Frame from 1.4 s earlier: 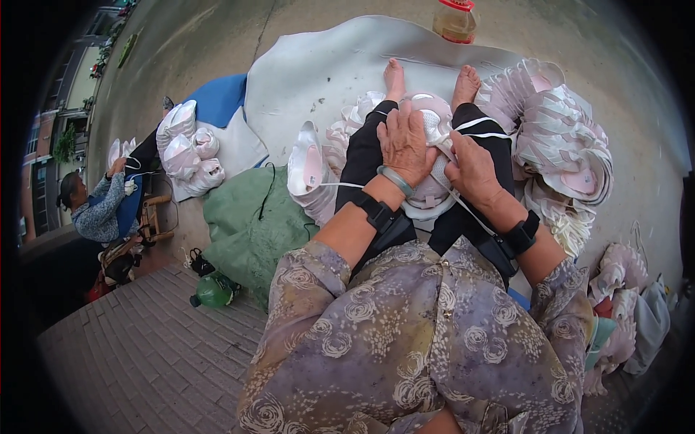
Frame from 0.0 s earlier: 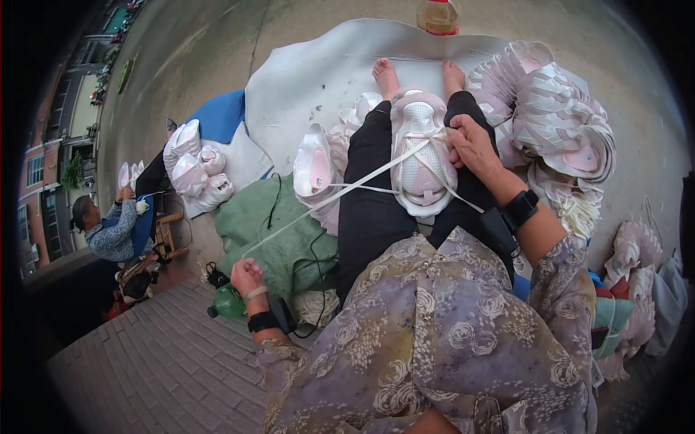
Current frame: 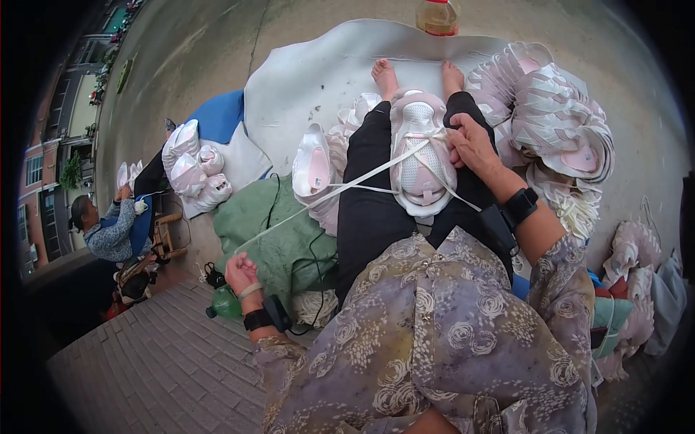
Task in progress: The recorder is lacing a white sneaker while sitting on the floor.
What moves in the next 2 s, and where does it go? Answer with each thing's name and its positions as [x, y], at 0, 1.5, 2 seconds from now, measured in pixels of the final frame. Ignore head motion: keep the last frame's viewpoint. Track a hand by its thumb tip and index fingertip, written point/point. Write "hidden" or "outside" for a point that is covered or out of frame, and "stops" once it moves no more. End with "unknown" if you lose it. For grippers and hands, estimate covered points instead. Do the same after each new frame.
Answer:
white flat shoelace: [426, 142] [420, 150] [477, 122]
left hand: [232, 255]/[240, 259] [150, 271]/[160, 274] [229, 127]/[230, 106]
right hand: [447, 134]/[447, 124] [462, 201]/[461, 177] [518, 48]/[518, 43]

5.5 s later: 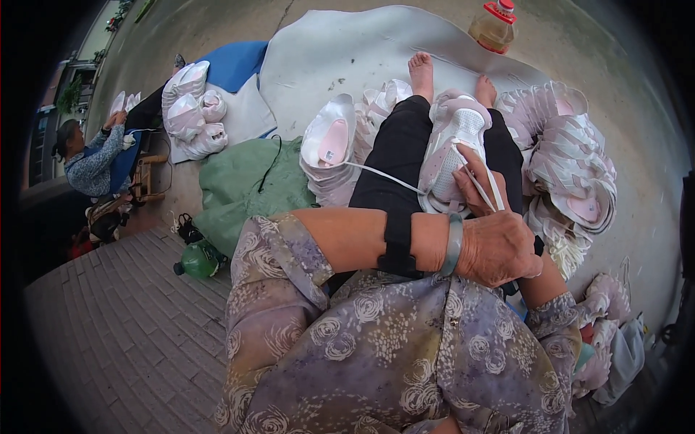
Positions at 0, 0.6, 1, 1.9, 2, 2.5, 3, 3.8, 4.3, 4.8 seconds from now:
white flat shoelace: [472, 176] [479, 174] [476, 175] [456, 150] [451, 151] [458, 149] [461, 146] [456, 150] [464, 148] [456, 150]
left hand: [509, 271]/[521, 267] [514, 273]/[514, 266] [509, 285]/[508, 272] [268, 132]/[275, 137] [295, 137]/[292, 141] [440, 165]/[454, 151] [450, 181]/[461, 153] [312, 149]/[313, 146] [177, 169]/[175, 169] [386, 183]/[384, 193]
right hand: [458, 174]/[459, 146] [497, 188]/[494, 179] [471, 151]/[469, 130] [575, 227]/[578, 220] [548, 225]/[552, 212] [476, 158]/[481, 164] [476, 160]/[482, 164] [552, 219]/[554, 209] [631, 267]/[633, 261] [502, 192]/[496, 197]

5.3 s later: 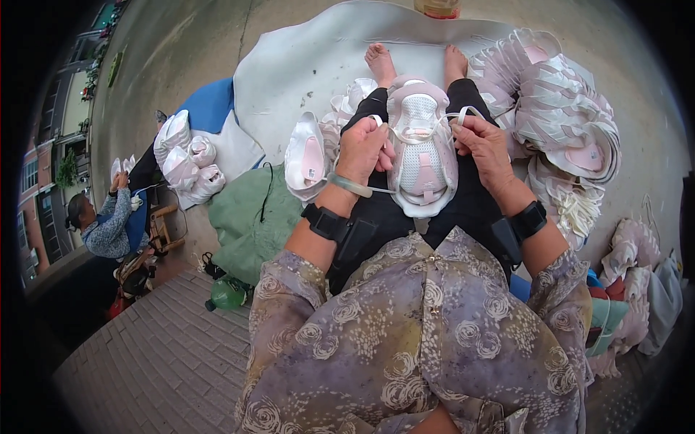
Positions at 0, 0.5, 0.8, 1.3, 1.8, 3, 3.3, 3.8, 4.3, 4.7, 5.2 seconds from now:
left hand: [389, 127]/[390, 135] [382, 140]/[383, 147] [384, 144]/[386, 149] [391, 141]/[391, 147] [392, 138]/[393, 145] [403, 159]/[403, 140] [397, 152]/[399, 138] [405, 157]/[406, 139] [376, 122]/[365, 112] [378, 134]/[368, 117] [409, 151]/[408, 142]
right hand: [454, 126]/[451, 126] [454, 136]/[452, 132] [453, 137]/[452, 133] [442, 143]/[446, 134] [449, 149]/[456, 146] [411, 152]/[416, 149] [408, 148]/[408, 145] [571, 218]/[573, 223] [480, 178]/[479, 158] [496, 186]/[496, 186] [462, 178]/[474, 140]

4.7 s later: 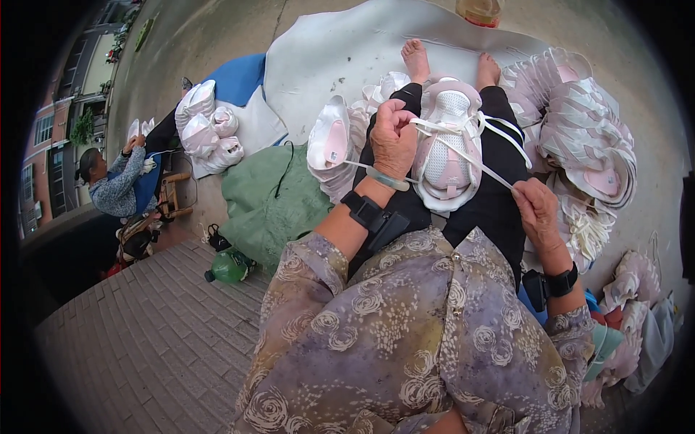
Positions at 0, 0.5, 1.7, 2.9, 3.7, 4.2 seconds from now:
white flat shoelace: [450, 133] [460, 137] [465, 134] [458, 132] [452, 139] [457, 141]
left hand: [411, 123]/[403, 105] [440, 143]/[440, 135] [448, 146]/[448, 143] [446, 162]/[451, 137] [418, 136]/[418, 130] [427, 151]/[420, 153]
right hand: [518, 190]/[518, 191] [487, 177]/[503, 142] [463, 157]/[468, 130] [472, 132]/[471, 134] [485, 132]/[478, 129] [473, 169]/[482, 138]

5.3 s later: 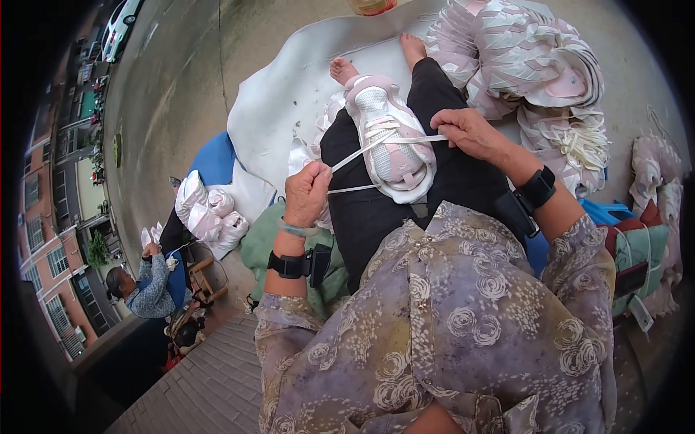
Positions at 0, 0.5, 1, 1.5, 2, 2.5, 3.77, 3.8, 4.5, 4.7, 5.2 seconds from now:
white flat shoelace: [386, 135] [387, 134] [386, 134] [398, 170] [376, 137] [383, 131] [388, 130] stops
left hand: [327, 173]/[329, 177] [328, 170]/[330, 175] [329, 168]/[334, 175] [442, 227]/[432, 226] [298, 208]/[301, 197] [266, 227]/[263, 219] [362, 137]/[373, 152] [360, 134]/[372, 148] [346, 143]/[359, 153] [357, 148]/[365, 152] [364, 142]/[369, 150]
right hand: [442, 129]/[436, 130] [451, 148]/[445, 127] [448, 139]/[447, 129] [405, 136]/[402, 131] [443, 55]/[429, 46] [557, 38]/[553, 29] [418, 118]/[421, 124] [414, 114]/[417, 120] [422, 126]/[423, 130] [425, 130]/[426, 133] [418, 134]/[420, 127]

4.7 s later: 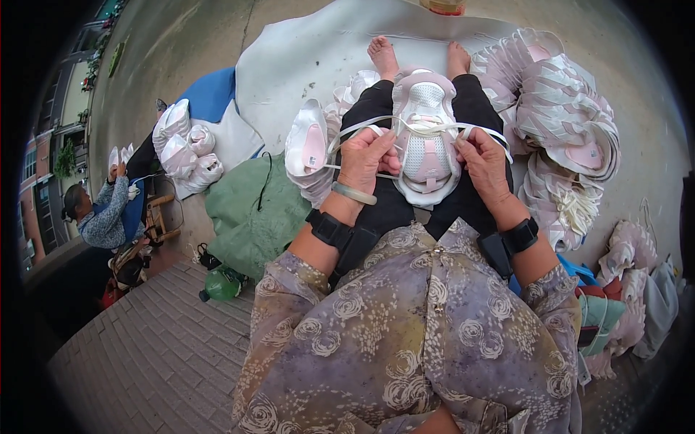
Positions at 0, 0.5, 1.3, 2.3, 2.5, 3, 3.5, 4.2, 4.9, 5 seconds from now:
white flat shoelace: [426, 126] [424, 126] [430, 125] [428, 122] [423, 118] [433, 129] [426, 131] [427, 132] [438, 134] [439, 131]
left hand: [390, 133]/[394, 139] [397, 130]/[397, 139] [416, 132]/[403, 131] [407, 145]/[408, 134] [401, 139]/[403, 128] [404, 149]/[401, 136] [384, 116]/[390, 118] [401, 115]/[395, 128] [423, 161]/[427, 150] [424, 155]/[428, 144]
right hand: [458, 142]/[458, 145] [451, 143]/[456, 137] [456, 145]/[465, 142] [414, 145]/[418, 140] [411, 144]/[411, 138] [560, 217]/[560, 221] [476, 169]/[477, 152] [486, 190]/[497, 172] [436, 156]/[448, 123] [437, 157]/[446, 125]

